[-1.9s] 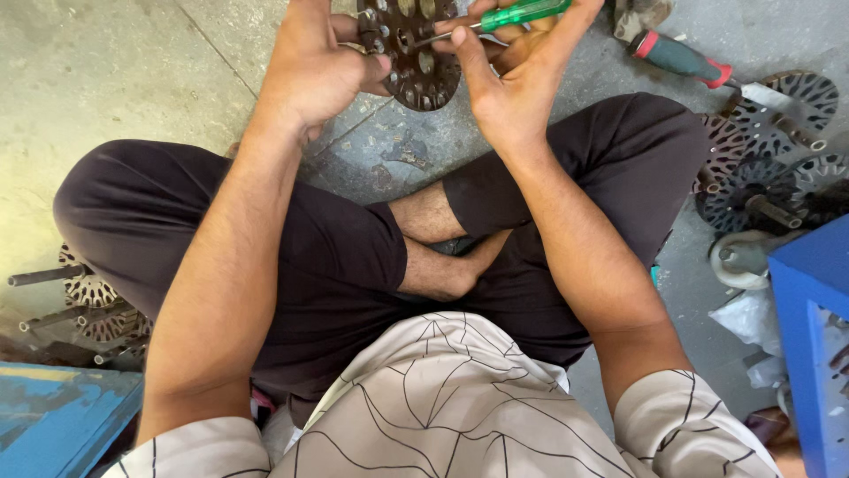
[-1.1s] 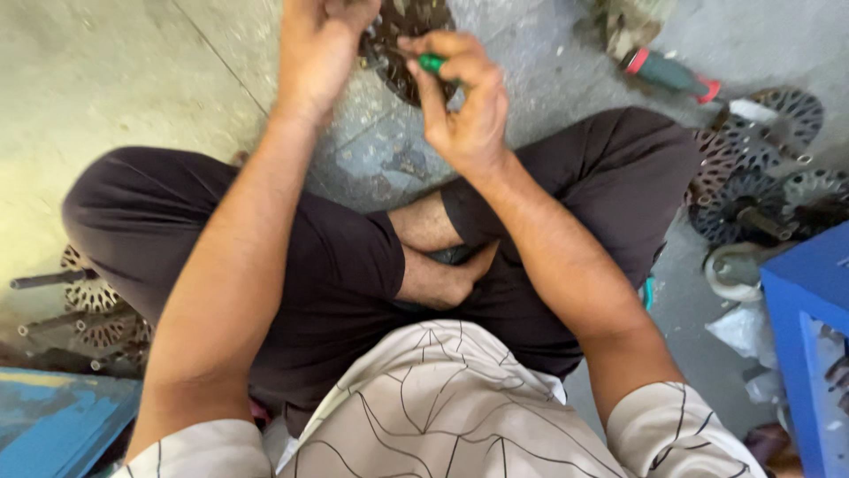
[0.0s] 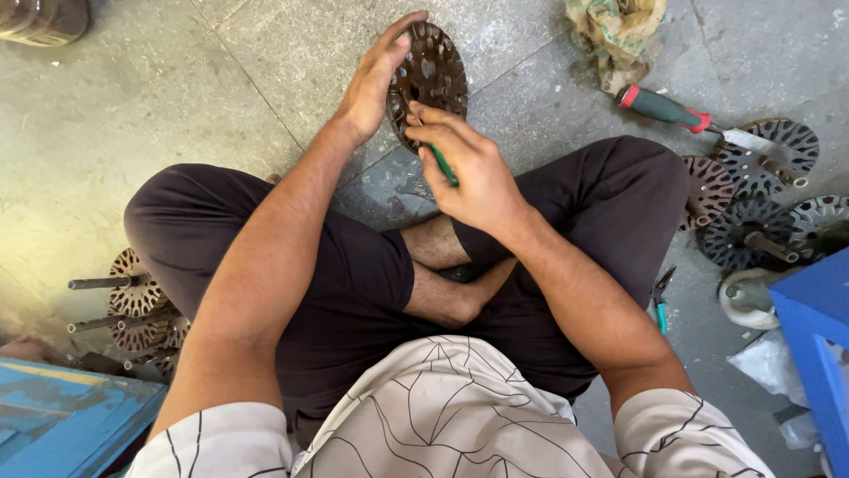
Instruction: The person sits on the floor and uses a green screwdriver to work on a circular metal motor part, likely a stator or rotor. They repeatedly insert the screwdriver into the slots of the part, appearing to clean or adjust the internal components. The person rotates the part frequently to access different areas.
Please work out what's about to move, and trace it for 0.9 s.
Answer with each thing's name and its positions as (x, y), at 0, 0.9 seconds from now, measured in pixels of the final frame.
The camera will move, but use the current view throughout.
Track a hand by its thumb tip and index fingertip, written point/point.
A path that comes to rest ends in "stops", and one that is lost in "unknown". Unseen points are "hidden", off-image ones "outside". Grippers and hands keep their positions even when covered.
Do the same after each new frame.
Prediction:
left hand: (406, 40)/(424, 10) (396, 43)/(417, 55)

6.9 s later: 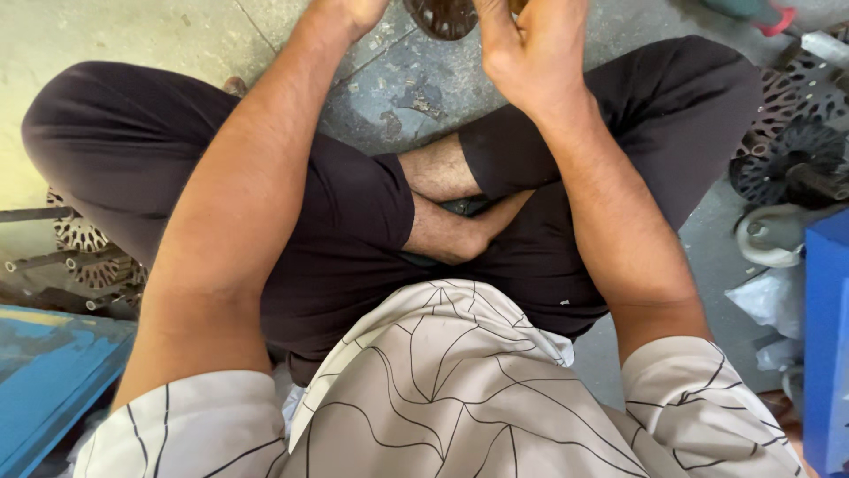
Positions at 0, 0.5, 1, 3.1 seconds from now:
round slotted metal motor stator: hidden hidden outside (534, 9)
green-handled screwdriver: hidden outside (429, 36) hidden
right hand: outside/(506, 6) outside (465, 2)/outside unknown

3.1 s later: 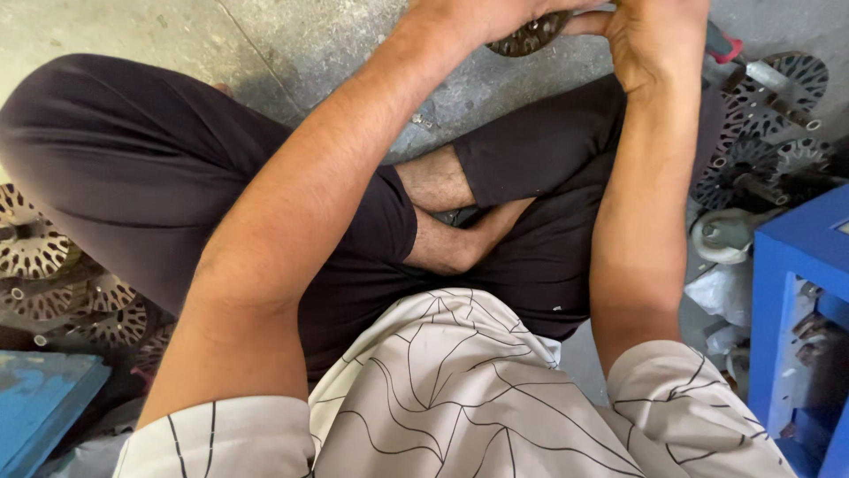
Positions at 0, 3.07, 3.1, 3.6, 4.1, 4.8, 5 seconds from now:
round slotted metal motor stator: (528, 29) hidden hidden hidden outside outside outside
green-handled screwdriver: hidden hidden hidden (680, 409) (587, 87) (461, 53) (468, 5)

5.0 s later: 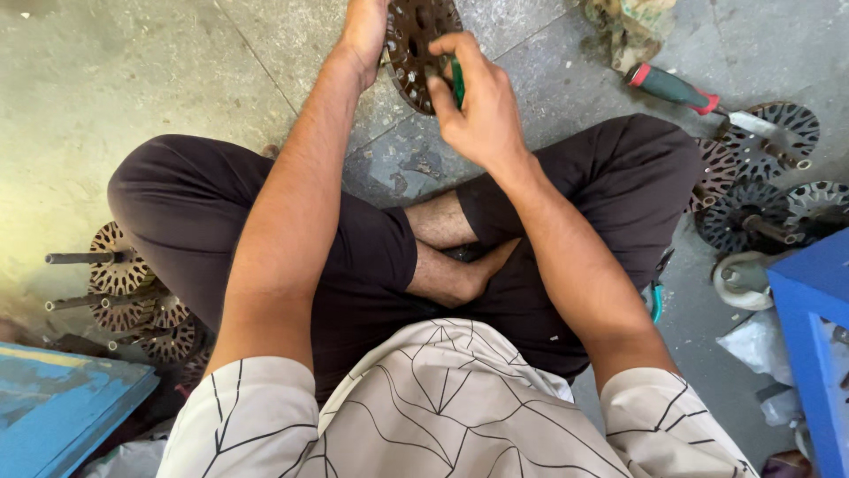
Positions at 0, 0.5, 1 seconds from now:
green-handled screwdriver: (456, 80) (431, 77) (497, 45)
right hand: (442, 86)/(440, 50) (416, 71)/(426, 69) (475, 44)/(521, 1)

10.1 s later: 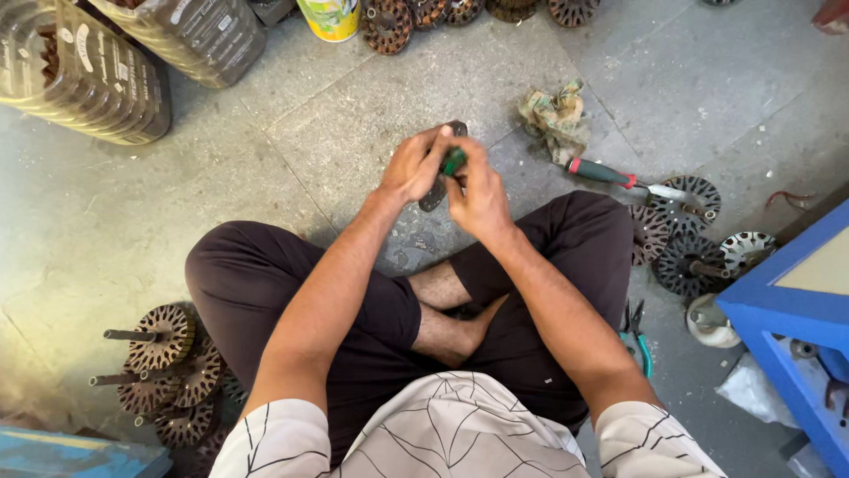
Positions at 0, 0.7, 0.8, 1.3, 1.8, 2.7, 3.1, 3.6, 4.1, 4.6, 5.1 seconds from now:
round slotted metal motor stator: (442, 166) (430, 157) (427, 160) (427, 163) (428, 171) (430, 155) stops
green-handled screwdriver: (454, 162) (439, 172) (437, 165) (448, 171) (446, 165) (444, 155) (453, 164) (459, 155) stops
left hand: (448, 129)/(453, 139) (421, 124)/(428, 143) (416, 130)/(424, 148) (412, 129)/(419, 146) (416, 132)/(429, 141) (411, 134)/(424, 143) (407, 135)/(415, 151) (406, 132)/(414, 150) (403, 132)/(407, 153) (402, 132)/(410, 150) (402, 132)/(411, 147)
right hand: (446, 178)/(459, 139) (428, 177)/(444, 156) (426, 173)/(440, 147) (432, 176)/(453, 158) (423, 163)/(410, 135) (432, 162)/(448, 135) (436, 168)/(462, 149) (444, 163)/(473, 140) (448, 159)/(474, 139) (442, 161)/(474, 133) (439, 161)/(467, 133)

